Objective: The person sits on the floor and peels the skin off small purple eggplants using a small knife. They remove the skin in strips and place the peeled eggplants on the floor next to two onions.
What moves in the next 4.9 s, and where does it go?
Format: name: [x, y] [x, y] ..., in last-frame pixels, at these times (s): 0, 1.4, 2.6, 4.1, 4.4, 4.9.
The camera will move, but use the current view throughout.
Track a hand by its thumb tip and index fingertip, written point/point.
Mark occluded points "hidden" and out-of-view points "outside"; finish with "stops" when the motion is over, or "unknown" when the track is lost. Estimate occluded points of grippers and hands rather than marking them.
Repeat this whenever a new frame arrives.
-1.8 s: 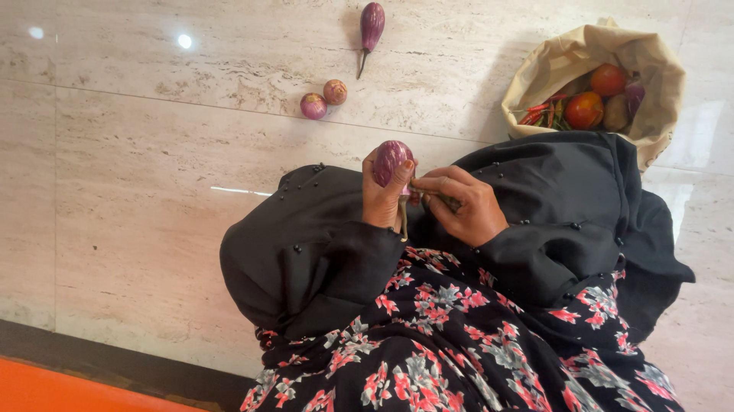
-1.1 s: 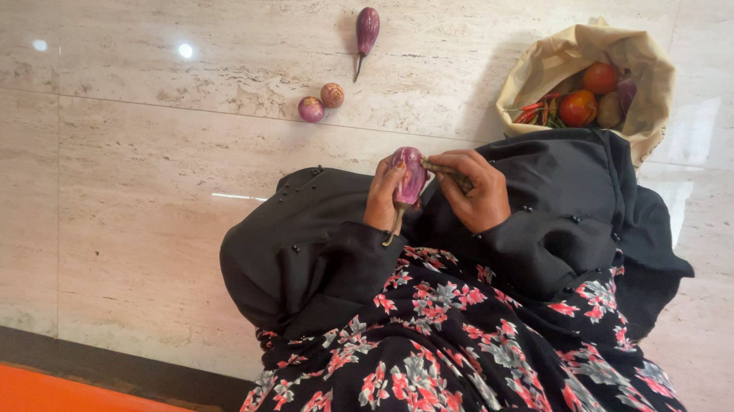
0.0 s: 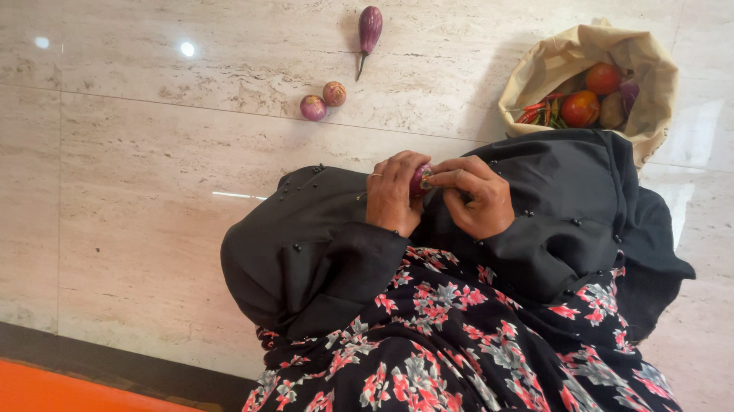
purple striped eggplant: [420, 179] [414, 184] [410, 176] [406, 171] [419, 180] [426, 189]
small dark-handled knife: [447, 189] [450, 173] [452, 174] [455, 183] [460, 174] [463, 174]
left hand: [419, 194]/[426, 157] [409, 168]/[414, 157] [411, 165]/[410, 152] [428, 176]/[405, 150] [442, 195]/[424, 155] [442, 200]/[433, 166]
right hand: [451, 187]/[433, 177] [446, 176]/[435, 158] [446, 174]/[434, 160] [452, 184]/[436, 177] [459, 175]/[441, 167] [458, 173]/[444, 165]

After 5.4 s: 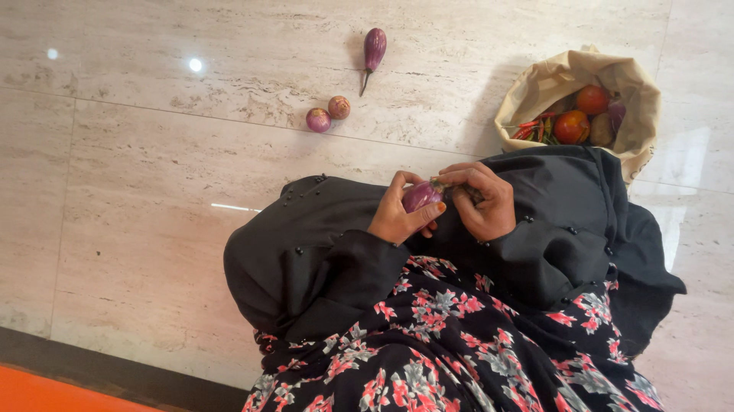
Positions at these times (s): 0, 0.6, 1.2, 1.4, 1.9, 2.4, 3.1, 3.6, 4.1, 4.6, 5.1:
purple striped eggplant: [422, 198] [426, 207] [358, 118] [358, 66] [405, 8] outside [357, 16] stops
purple striped eggplant: [616, 114] [616, 114] [616, 114] [616, 114] [616, 114] [616, 114] [616, 114] hidden hidden hidden [503, 57]
small dark-handled knife: [461, 189] [461, 183] [455, 178] [456, 173] [453, 163] [446, 167] [487, 106] hidden hidden hidden hidden
left hand: [439, 205]/[424, 185] [423, 186]/[430, 174] [370, 126]/[348, 96] [378, 74]/[344, 36] [415, 29]/outside [402, 8]/outside [448, 118]/[433, 53] [437, 157]/[439, 143] [447, 166]/[452, 157] [451, 165]/[456, 157] [415, 139]/[428, 134]
right hand: [460, 190]/[444, 179] [459, 186]/[444, 172] [456, 182]/[440, 169] [457, 176]/[442, 162] [453, 169]/[438, 153] [449, 174]/[430, 158] [493, 115]/[474, 106] [596, 53]/[599, 40] [596, 56]/[619, 33] [616, 55]/[628, 40] [550, 45]/[555, 49]

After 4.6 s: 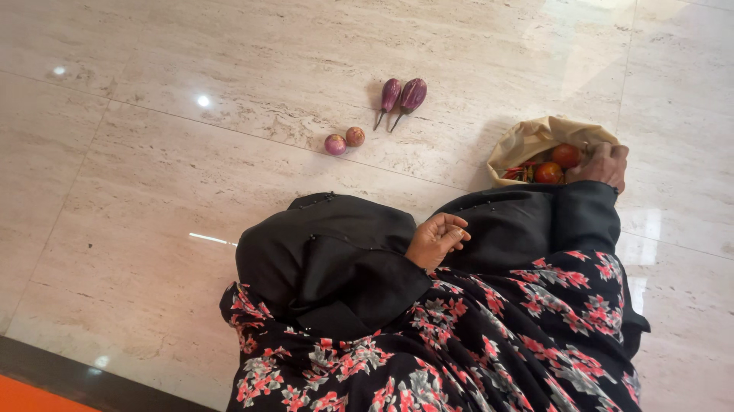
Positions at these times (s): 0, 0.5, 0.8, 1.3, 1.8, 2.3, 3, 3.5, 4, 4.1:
purple striped eggplant: hidden [517, 146] [414, 206] [406, 212] [418, 219] [426, 219] [427, 220] [425, 224] [407, 210] [401, 206]
small dark-handled knife: hidden hidden hidden [441, 216] [455, 211] [454, 214] [448, 215] [444, 219] [436, 231] [435, 239]
left hand: [460, 232]/[464, 226] [433, 206]/[442, 203] [403, 189]/[411, 186] [408, 203]/[403, 185] [419, 211]/[417, 206] [426, 218]/[429, 213] [420, 218]/[427, 211] [424, 222]/[426, 214] [410, 216]/[398, 201] [406, 215]/[391, 200]
right hand: [584, 165]/[592, 156] [547, 145]/[550, 148] [427, 228]/[423, 222] [443, 222]/[441, 191] [455, 209]/[449, 199] [449, 213]/[445, 203] [443, 221]/[439, 206] [438, 223]/[433, 208] [431, 236]/[425, 222] [434, 243]/[422, 232]

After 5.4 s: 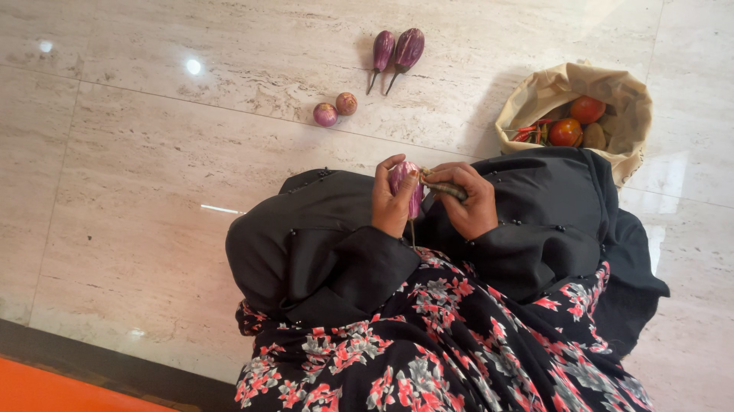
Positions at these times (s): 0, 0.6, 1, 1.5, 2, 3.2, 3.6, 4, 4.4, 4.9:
small dark-handled knife: [445, 188] [453, 184] [453, 180] [448, 190] [450, 176] [456, 173] [456, 170] [442, 187] [448, 188] [454, 177]
left hand: [413, 174]/[404, 158] [429, 182]/[424, 168] [435, 184]/[426, 167] [421, 174]/[414, 160] [429, 180]/[422, 163] [432, 181]/[425, 166] [432, 181]/[427, 163] [409, 168]/[397, 150] [420, 171]/[407, 156] [435, 183]/[426, 165]
right hand: [441, 192]/[430, 179] [451, 187]/[438, 180] [446, 182]/[440, 173] [446, 195]/[435, 188] [439, 179]/[438, 168] [447, 177]/[447, 160] [447, 173]/[450, 157] [432, 189]/[428, 177] [436, 189]/[431, 178] [443, 176]/[438, 163]

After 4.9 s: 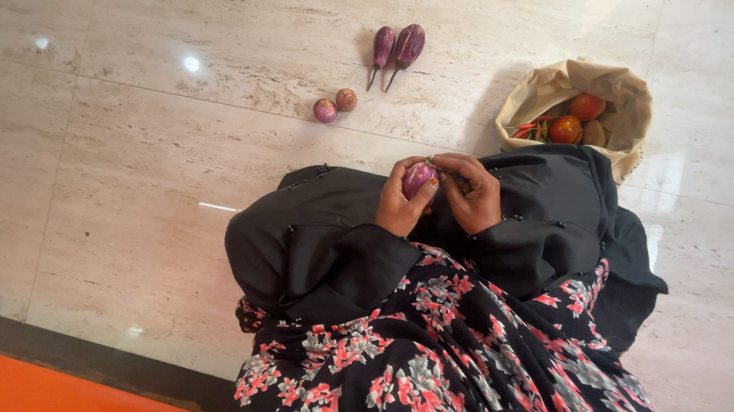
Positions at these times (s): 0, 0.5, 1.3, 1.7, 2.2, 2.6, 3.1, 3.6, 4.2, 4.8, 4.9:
purple striped eggplant: [419, 182] [401, 176] [404, 176] [414, 183] [409, 177] [400, 174] [419, 180] [399, 171] [414, 180] [416, 174] [409, 170]
small dark-handled knife: [453, 176] [442, 187] [442, 182] [451, 173] [447, 179] [446, 176] [450, 174] [439, 187] [447, 175] [450, 165] [442, 174]
left hand: [435, 181]/[425, 163] [414, 167]/[403, 153] [417, 170]/[404, 153] [425, 174]/[417, 161] [421, 171]/[411, 152] [406, 165]/[400, 150] [430, 178]/[424, 162] [411, 166]/[398, 149] [420, 171]/[414, 158] [420, 169]/[410, 149] [410, 164]/[401, 145]
right hand: [442, 175]/[438, 161] [434, 187]/[426, 177] [432, 185]/[428, 166] [440, 175]/[439, 159] [433, 178]/[433, 164] [436, 179]/[433, 165] [446, 181]/[437, 156] [432, 190]/[423, 173] [442, 180]/[435, 161] [441, 170]/[439, 150] [434, 176]/[430, 158]

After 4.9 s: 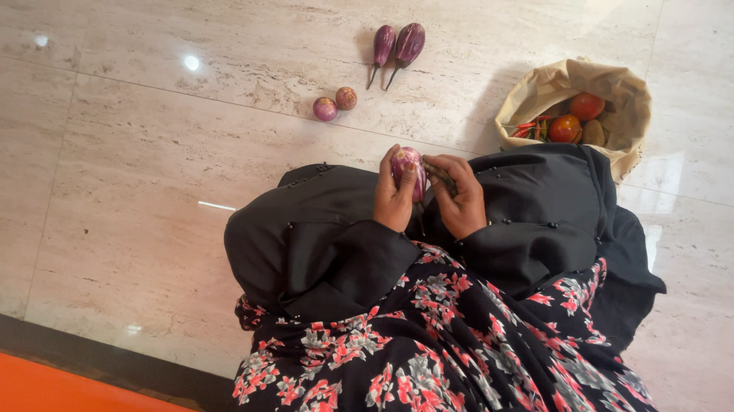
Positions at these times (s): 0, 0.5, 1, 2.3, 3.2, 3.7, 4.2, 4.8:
purple striped eggplant: [408, 173] [421, 161] [446, 175] [438, 166] [438, 168] [438, 164] [408, 164] [426, 178]
left hand: [409, 167]/[400, 148] [424, 172]/[404, 146] [459, 204]/[444, 154] [366, 228]/[334, 160] [382, 240]/[359, 191] [434, 201]/[421, 173] [419, 159]/[408, 142] [435, 160]/[433, 145]
right hand: [433, 178]/[429, 160] [434, 170]/[434, 147] [437, 167]/[443, 140] [436, 166]/[438, 142] [434, 167]/[438, 142] [438, 161]/[437, 139] [430, 187]/[422, 143] [443, 156]/[435, 141]

